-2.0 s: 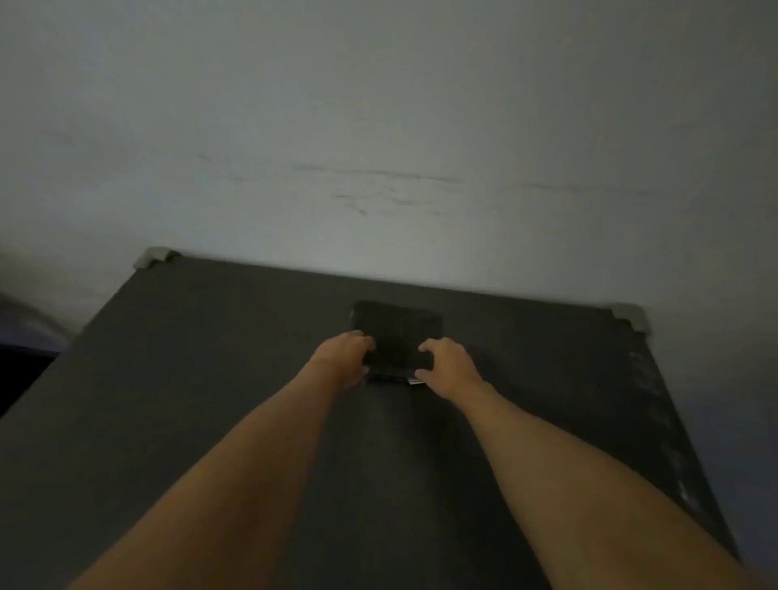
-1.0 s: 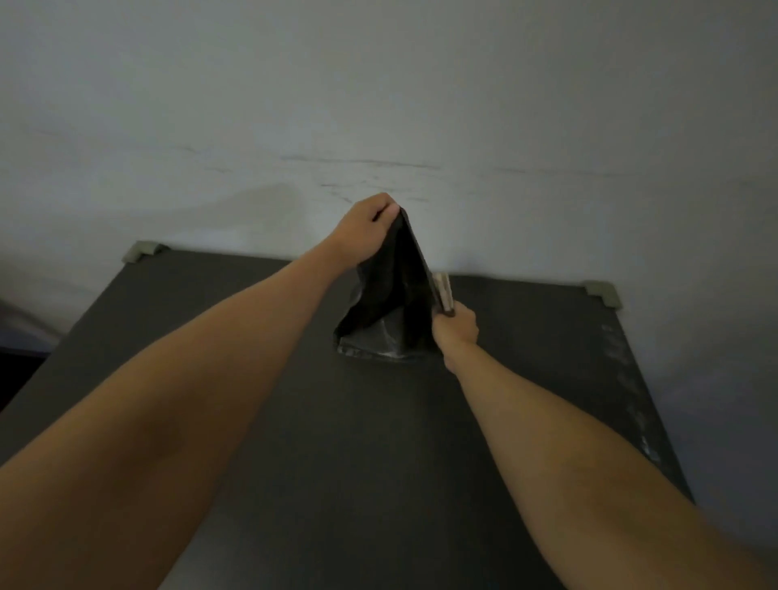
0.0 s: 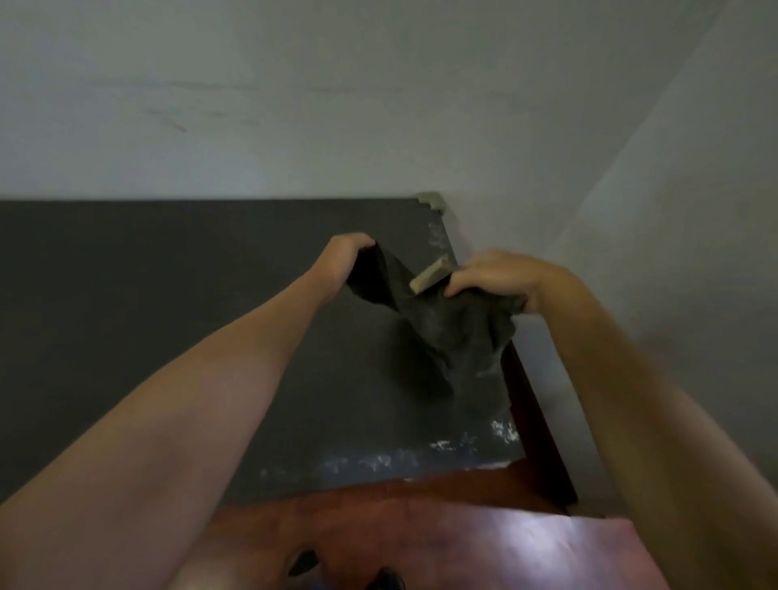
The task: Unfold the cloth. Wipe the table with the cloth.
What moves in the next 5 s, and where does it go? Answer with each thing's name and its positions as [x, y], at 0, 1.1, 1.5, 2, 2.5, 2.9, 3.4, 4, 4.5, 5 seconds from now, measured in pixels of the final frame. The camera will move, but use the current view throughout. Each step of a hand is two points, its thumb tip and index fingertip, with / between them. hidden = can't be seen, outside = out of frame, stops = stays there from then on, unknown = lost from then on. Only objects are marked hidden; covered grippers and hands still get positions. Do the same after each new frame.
dark grey cloth with white tag: [450, 319] [311, 450] [324, 442] [352, 431] [455, 412] [461, 416] [509, 428] [458, 328] [454, 319] [440, 305]
left hand: [370, 244]/[380, 251] [250, 379]/[250, 350] [247, 381]/[248, 350] [249, 379]/[249, 348] [309, 370]/[300, 339] [336, 360]/[321, 329] [353, 348]/[333, 319] [360, 327]/[349, 300] [358, 322]/[350, 297] [355, 315]/[350, 291]
right hand: [440, 291]/[449, 300] [268, 497]/[271, 464] [306, 464]/[310, 450] [329, 444]/[334, 433] [424, 411]/[430, 389] [420, 419]/[431, 387] [513, 369]/[516, 391] [438, 324]/[440, 304] [433, 317]/[440, 296] [414, 299]/[420, 280]

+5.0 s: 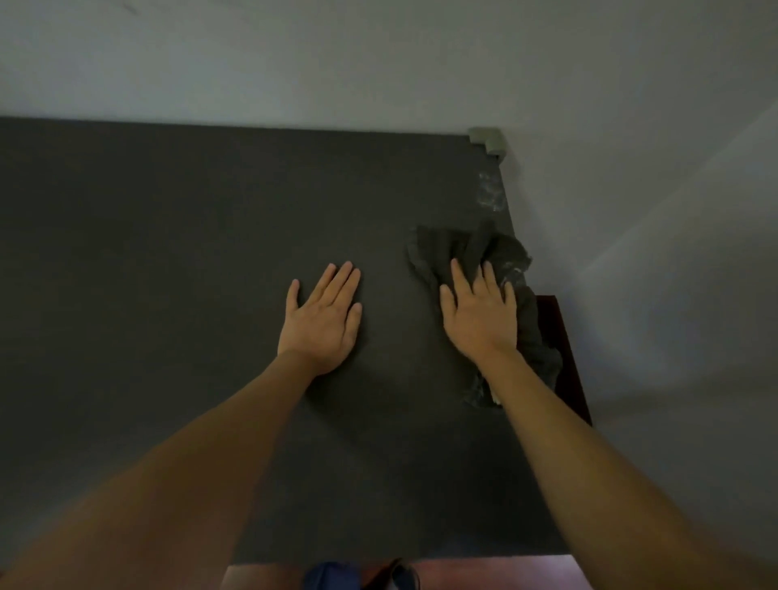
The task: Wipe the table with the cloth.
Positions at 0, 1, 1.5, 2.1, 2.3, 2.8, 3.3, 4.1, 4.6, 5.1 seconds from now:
dark grey cloth with white tag: [481, 298] [481, 206] [503, 192] [469, 176] [441, 186] [463, 175] [482, 198] [444, 172] [492, 225] [499, 241]
left hand: [357, 302]/[354, 266] [379, 198]/[379, 172] [377, 196]/[376, 170] [376, 194]/[379, 167] [377, 192]/[381, 164] [377, 192]/[380, 165] [376, 191]/[379, 164] [376, 193]/[375, 165] [364, 187]/[353, 161] [366, 187]/[355, 162]
right hand: [444, 285]/[457, 257] [458, 194]/[491, 182] [543, 119]/[522, 151] [441, 164]/[458, 150] [425, 184]/[435, 167] [437, 169]/[453, 154] [464, 189]/[489, 179] [423, 155]/[436, 139] [462, 208]/[494, 201] [478, 213]/[509, 216]

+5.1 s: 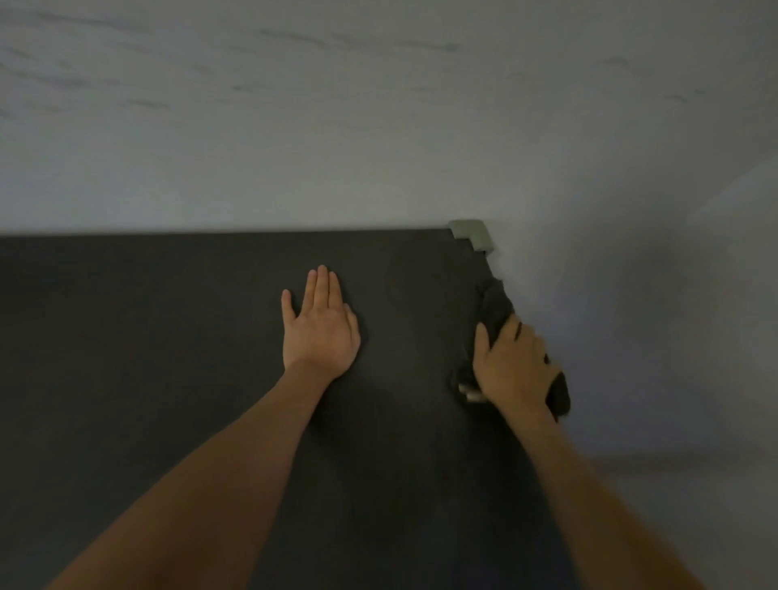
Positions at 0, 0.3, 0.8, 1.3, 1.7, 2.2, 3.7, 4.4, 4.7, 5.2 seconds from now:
dark grey cloth with white tag: [506, 355] [460, 385] [471, 570] outside outside outside outside outside outside outside
left hand: [347, 304]/[329, 270] [348, 303]/[334, 270] [316, 381]/[308, 338] [322, 505]/[304, 447] [327, 516]/[306, 458] [327, 517]/[308, 456] outside/[221, 540] [379, 579]/[355, 507] [377, 573]/[356, 506] [392, 545]/[377, 483]
right hand: [481, 327]/[511, 322] [421, 366]/[434, 332] [437, 569]/[424, 507] outside/[521, 537] outside/[615, 582] outside outside outside outside outside/[538, 584]

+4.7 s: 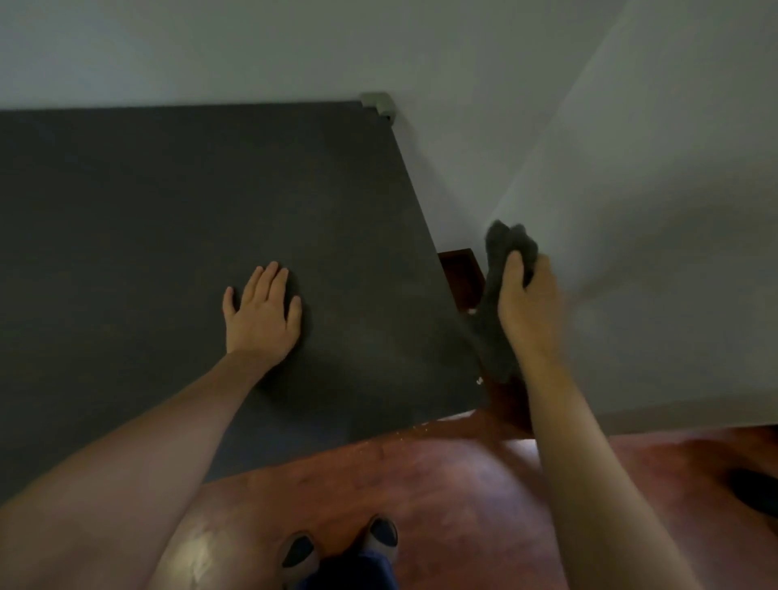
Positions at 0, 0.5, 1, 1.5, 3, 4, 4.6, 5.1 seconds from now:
dark grey cloth with white tag: [501, 298] [422, 330] [436, 330] [395, 291] [370, 197] [374, 154] [404, 210] [426, 341]
left hand: [295, 297]/[281, 268] [304, 282]/[295, 254] [306, 278]/[295, 250] [271, 279]/[258, 249] [227, 189]/[224, 165] [223, 162]/[216, 138] [217, 172]/[208, 152] [323, 348]/[331, 318]
right hand: [513, 255]/[509, 257] [388, 333]/[403, 301] [422, 312]/[458, 295] [390, 309]/[407, 262] [375, 199]/[369, 181] [365, 163]/[384, 145] [400, 209]/[420, 221] [406, 366]/[437, 333]

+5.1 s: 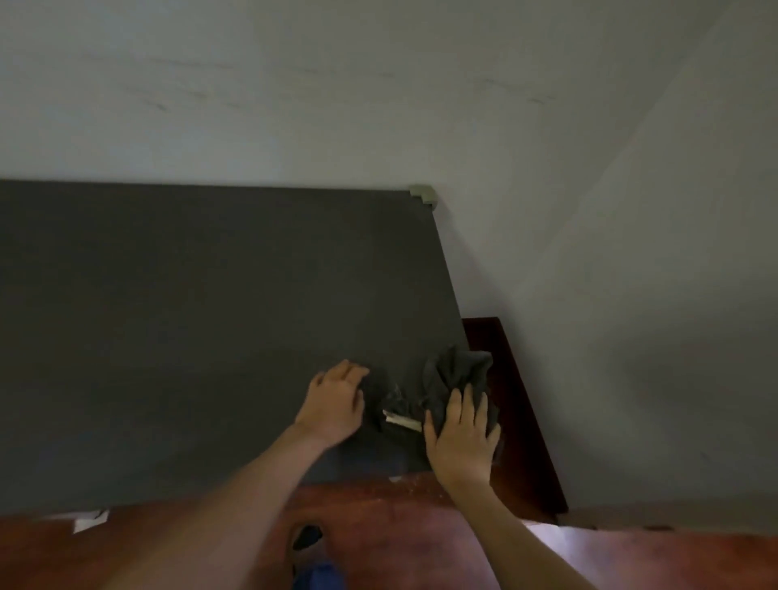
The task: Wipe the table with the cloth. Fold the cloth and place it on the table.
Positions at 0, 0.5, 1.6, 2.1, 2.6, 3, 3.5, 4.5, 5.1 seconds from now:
dark grey cloth with white tag: [445, 395] [352, 544] [365, 461] [382, 378] [369, 361] [371, 363] [373, 361] [415, 370] [313, 299]
left hand: [358, 389]/[367, 365] [321, 496]/[350, 471] [323, 367]/[333, 381] [300, 270]/[287, 287] [290, 338]/[298, 332] [294, 400]/[289, 394] [317, 343]/[308, 339] [383, 364]/[374, 365] [260, 285]/[270, 285]
right hand: [426, 415]/[456, 390] [355, 527]/[349, 498] [475, 441]/[458, 422] [467, 335]/[467, 328] [452, 353]/[445, 344] [437, 412]/[434, 396] [382, 344]/[377, 344] [428, 367]/[447, 375] [328, 277]/[343, 280]

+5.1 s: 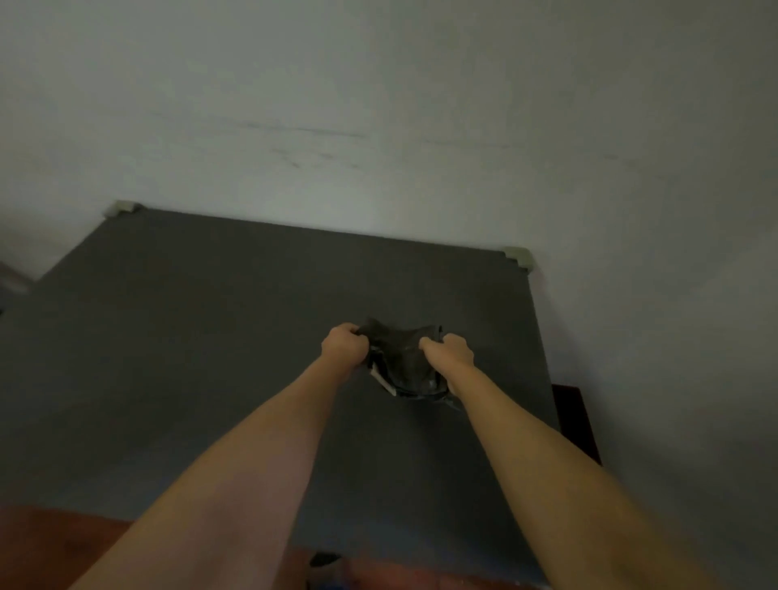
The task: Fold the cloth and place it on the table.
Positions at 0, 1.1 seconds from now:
dark grey cloth with white tag: [404, 360] [347, 258]
left hand: [358, 339]/[365, 339] [336, 268]/[325, 254]
right hand: [422, 341]/[433, 344] [352, 269]/[361, 258]

